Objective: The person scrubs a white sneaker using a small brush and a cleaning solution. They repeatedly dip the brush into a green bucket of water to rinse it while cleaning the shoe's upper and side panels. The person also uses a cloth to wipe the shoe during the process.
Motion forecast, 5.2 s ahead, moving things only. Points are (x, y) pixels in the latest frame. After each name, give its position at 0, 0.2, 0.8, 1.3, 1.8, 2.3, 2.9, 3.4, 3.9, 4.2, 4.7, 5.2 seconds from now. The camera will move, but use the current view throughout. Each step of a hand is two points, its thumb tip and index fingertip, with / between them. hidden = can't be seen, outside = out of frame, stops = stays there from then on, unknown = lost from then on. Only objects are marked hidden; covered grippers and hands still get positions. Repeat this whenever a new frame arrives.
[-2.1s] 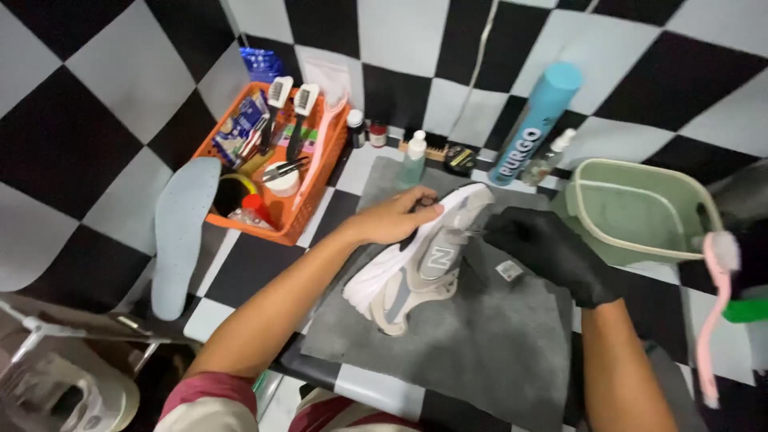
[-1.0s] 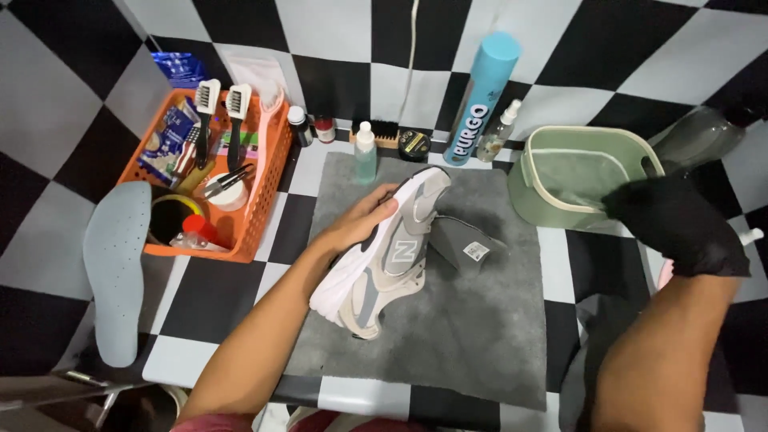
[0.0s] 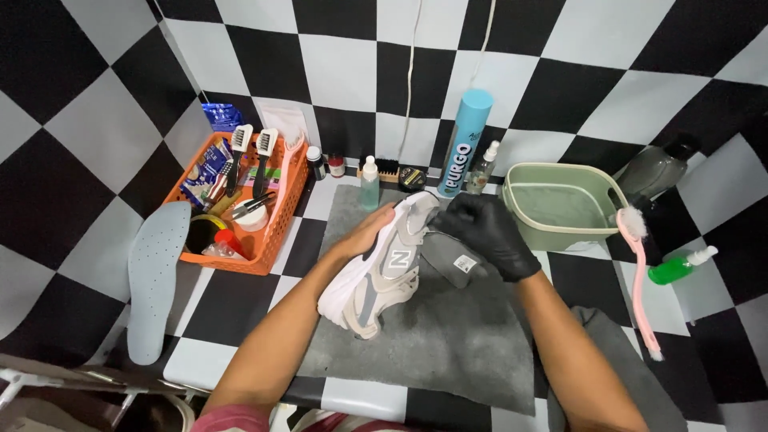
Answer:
clear toothbrush: (432, 220) (431, 219) (427, 215) (428, 226) (427, 231) (426, 231) (427, 233) (429, 232) (425, 235) (466, 173) (550, 213) (552, 250)
dark grey cloth: (618, 360) (618, 360) (618, 360) (618, 360) (618, 360) (618, 360) (618, 360) (618, 360) (618, 360) (618, 360) (618, 360) (578, 386)
right hand: (436, 221)/(447, 222) (432, 226)/(438, 225) (432, 220)/(442, 219) (433, 227)/(438, 225) (434, 229)/(439, 227) (426, 239)/(435, 237) (431, 239)/(437, 236) (432, 240)/(439, 239) (430, 243)/(437, 239) (478, 193)/(475, 175) (556, 242)/(562, 238) (567, 314)/(574, 281)

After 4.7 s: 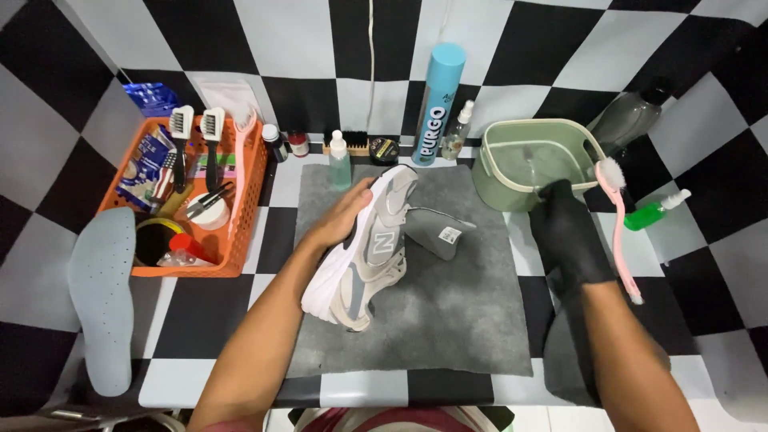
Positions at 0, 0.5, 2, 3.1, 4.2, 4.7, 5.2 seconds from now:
white and grey sneaker: (362, 250) (358, 250) (355, 250) (355, 242) (367, 258) (373, 257) (379, 262)
clear toothbrush: (532, 174) (539, 225) stops
dark grey cloth: (574, 354) (576, 348) (425, 264) (639, 346) stops
left hand: (365, 190)/(373, 182) (364, 191)/(380, 184) (373, 185)/(375, 176) (360, 178)/(382, 183) (379, 194)/(396, 185) (392, 198)/(414, 164) (461, 185)/(463, 185)
right hand: (539, 203)/(544, 198) (553, 274)/(557, 240) (414, 244)/(412, 221) (396, 397)/(375, 365) (477, 257)/(469, 239) (484, 176)/(500, 161) (488, 166)/(495, 167)

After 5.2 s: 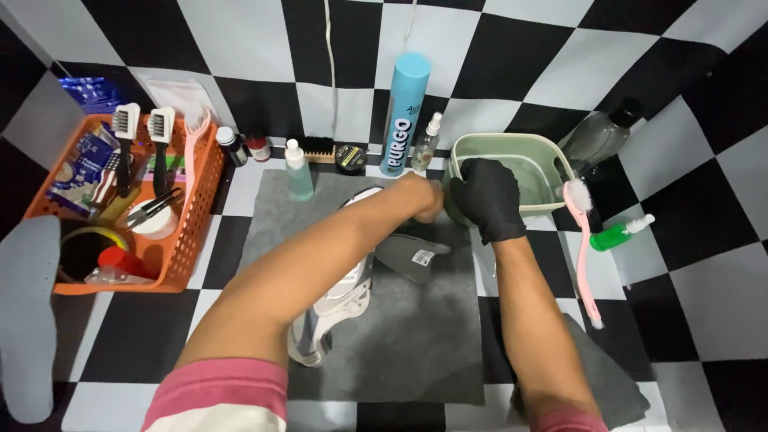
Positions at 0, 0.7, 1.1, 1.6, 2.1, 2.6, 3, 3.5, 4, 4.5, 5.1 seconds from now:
white and grey sneaker: (338, 294) (338, 294) (338, 294) (338, 294) (338, 294) (338, 294) (338, 294) (338, 294) (338, 294) (326, 278) (329, 273)
small teal spray bottle: (298, 172) (298, 172) (298, 172) (298, 172) (298, 172) (298, 172) (298, 172) (282, 165) (279, 164) stops
left hand: (429, 196)/(431, 196) (428, 203)/(427, 197) (351, 194)/(356, 176) (284, 201)/(296, 194) (289, 201)/(269, 172) (314, 204)/(282, 169) (315, 206)/(294, 166) (296, 182)/(284, 172) (287, 191)/(263, 158) (354, 206)/(368, 180) (337, 202)/(361, 195)
right hand: (453, 180)/(462, 181) (453, 179)/(461, 178) (471, 171)/(481, 160) (445, 202)/(447, 194) (451, 205)/(453, 191) (459, 208)/(458, 194) (454, 211)/(454, 198) (452, 213)/(448, 202) (454, 213)/(451, 207) (515, 206)/(520, 207) (533, 205)/(547, 182)

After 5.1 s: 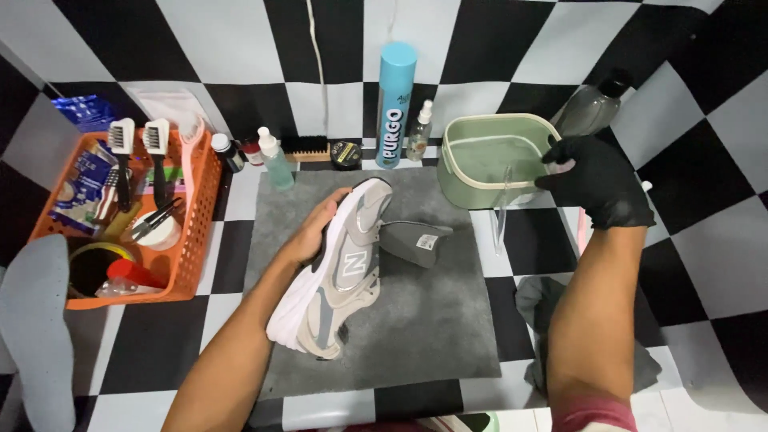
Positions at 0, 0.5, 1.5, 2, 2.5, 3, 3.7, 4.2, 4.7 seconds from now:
white and grey sneaker: (334, 269) (332, 269) (332, 270) (333, 269) (334, 268) (335, 270) (326, 273) (326, 272) (316, 289)
clear toothbrush: (503, 210) (503, 210) (503, 210) (503, 210) (503, 210) (503, 210) (510, 146) (487, 164) (484, 163)
left hand: (335, 198)/(358, 190) (335, 200)/(356, 192) (335, 201)/(356, 193) (335, 200)/(356, 192) (334, 201)/(353, 191) (336, 202)/(357, 192) (333, 204)/(360, 195) (334, 205)/(359, 197) (351, 253)/(330, 206)
right hand: (530, 183)/(542, 160) (512, 183)/(531, 191) (521, 186)/(528, 195) (515, 192)/(522, 187) (518, 188)/(528, 192) (508, 199)/(524, 194) (524, 160)/(525, 168) (495, 166)/(497, 161) (501, 165)/(503, 160)

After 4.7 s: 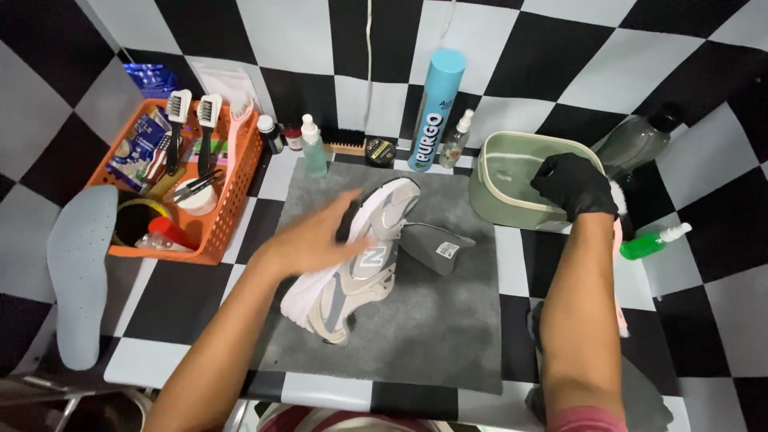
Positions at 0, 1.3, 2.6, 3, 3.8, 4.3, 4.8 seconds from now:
white and grey sneaker: (354, 264) (354, 264) (377, 215) (387, 223) (370, 251) (381, 254) (372, 239)
left hand: (376, 242)/(362, 194) (313, 248)/(304, 241) (394, 228)/(400, 231) (377, 233)/(385, 235) (384, 229)/(394, 212) (382, 217)/(381, 217) (373, 222)/(378, 216)

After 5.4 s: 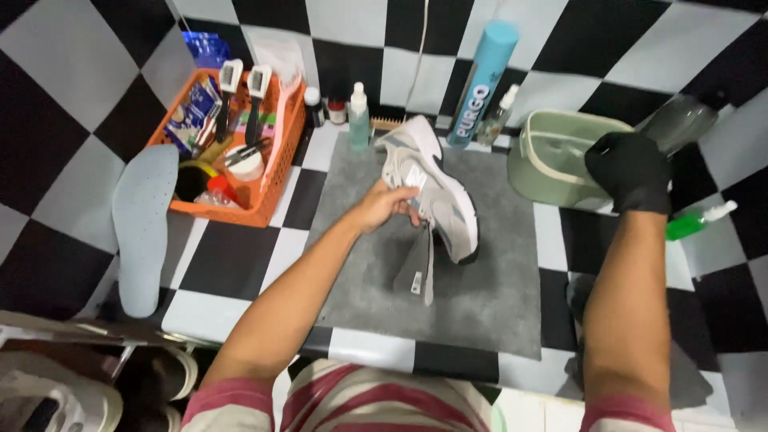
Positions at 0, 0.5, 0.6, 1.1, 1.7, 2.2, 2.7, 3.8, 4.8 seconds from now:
clear toothbrush: (571, 149) (581, 144) (584, 142) (568, 171) (489, 184) (469, 192) stops
right hand: (592, 156)/(591, 155) (605, 153)/(602, 154) (610, 150)/(607, 154) (583, 171)/(585, 169) (509, 183)/(507, 178) (473, 201)/(470, 192) (472, 201)/(475, 192) (474, 197)/(476, 190) (480, 200)/(481, 192)

